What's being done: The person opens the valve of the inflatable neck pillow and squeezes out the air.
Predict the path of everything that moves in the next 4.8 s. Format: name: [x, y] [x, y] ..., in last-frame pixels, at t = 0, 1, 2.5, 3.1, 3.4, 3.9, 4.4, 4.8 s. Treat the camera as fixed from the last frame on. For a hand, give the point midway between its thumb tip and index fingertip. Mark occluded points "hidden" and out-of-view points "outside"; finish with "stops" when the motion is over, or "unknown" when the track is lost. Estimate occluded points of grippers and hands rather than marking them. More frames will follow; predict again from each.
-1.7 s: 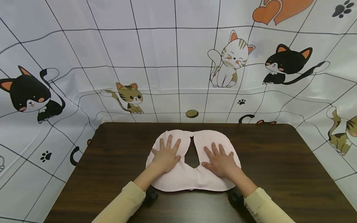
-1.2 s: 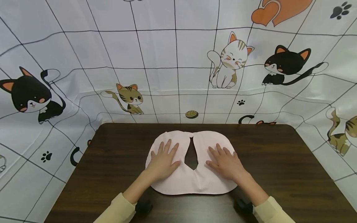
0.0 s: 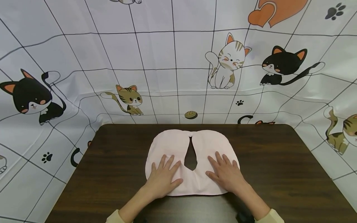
left hand: [179, 170] [178, 173] [180, 185] [179, 185] [178, 185] [185, 184] [188, 187] [188, 187]
right hand: [206, 164] [206, 166] [207, 179] [208, 180] [209, 179] [199, 181] [192, 191] [191, 194]

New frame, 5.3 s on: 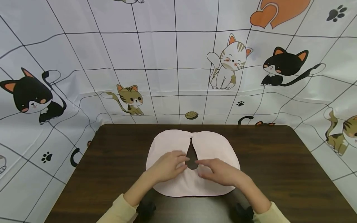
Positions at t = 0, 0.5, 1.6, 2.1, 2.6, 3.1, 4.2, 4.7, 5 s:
left hand: [185, 163] [180, 138] [182, 143] [182, 142] [178, 145] [178, 150] [177, 151] [176, 152] [176, 158]
right hand: [195, 166] [198, 137] unknown

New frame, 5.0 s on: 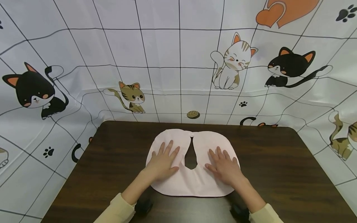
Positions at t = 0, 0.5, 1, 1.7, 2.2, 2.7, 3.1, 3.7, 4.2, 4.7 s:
left hand: [177, 157] [178, 168] [179, 170] [179, 174] [176, 173] [178, 181] [178, 187] [178, 190] [178, 186] [187, 186]
right hand: [206, 158] [205, 164] [205, 167] [205, 169] [207, 169] [209, 172] [211, 177] [211, 177] [212, 174] [201, 184]

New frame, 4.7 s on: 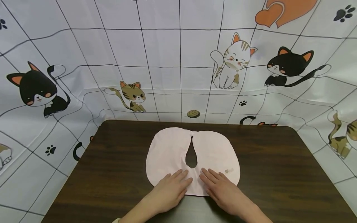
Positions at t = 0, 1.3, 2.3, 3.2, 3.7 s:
left hand: [187, 184] [185, 183] [145, 144] [151, 152] [152, 147]
right hand: [201, 182] [192, 190] [234, 156] [226, 156] [230, 155]

